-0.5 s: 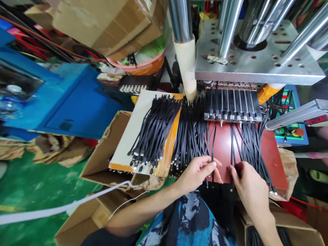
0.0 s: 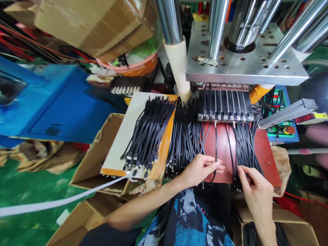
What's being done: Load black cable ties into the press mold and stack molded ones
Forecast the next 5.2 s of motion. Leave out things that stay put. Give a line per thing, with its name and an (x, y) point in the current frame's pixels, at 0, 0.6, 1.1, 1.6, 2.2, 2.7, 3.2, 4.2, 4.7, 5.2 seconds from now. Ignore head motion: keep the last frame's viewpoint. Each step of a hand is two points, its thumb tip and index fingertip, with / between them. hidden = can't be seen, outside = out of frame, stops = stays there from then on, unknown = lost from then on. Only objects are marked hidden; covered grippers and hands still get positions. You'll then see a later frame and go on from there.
black cable tie: (216, 150) (228, 162) (218, 167) (214, 165) (219, 111) hidden hidden (216, 102) stops
black cable tie: (231, 150) (234, 164) (230, 172) (221, 166) (225, 109) hidden hidden (222, 102) stops
black cable tie: hidden (227, 146) (227, 146) (227, 146) (227, 146) (227, 146) (227, 146) (227, 146) (227, 150) (220, 157)
black cable tie: hidden hidden hidden hidden hidden hidden hidden (206, 150) (217, 153) (221, 160)
left hand: (225, 163)/(224, 169) (228, 190)/(230, 191) (237, 155)/(238, 157) (233, 139)/(227, 142) (207, 96)/(209, 88) (214, 124)/(219, 115) (222, 120)/(221, 104) (204, 188)/(206, 171) (217, 164)/(220, 170) (223, 162)/(226, 168)
right hand: (236, 171)/(235, 173) (228, 166)/(228, 176) (230, 169)/(224, 164) (215, 156)/(218, 164) (218, 97)/(222, 103) (214, 92)/(219, 92) (230, 106)/(221, 98) (214, 167)/(214, 171) (229, 167)/(230, 172) (220, 194)/(225, 205)

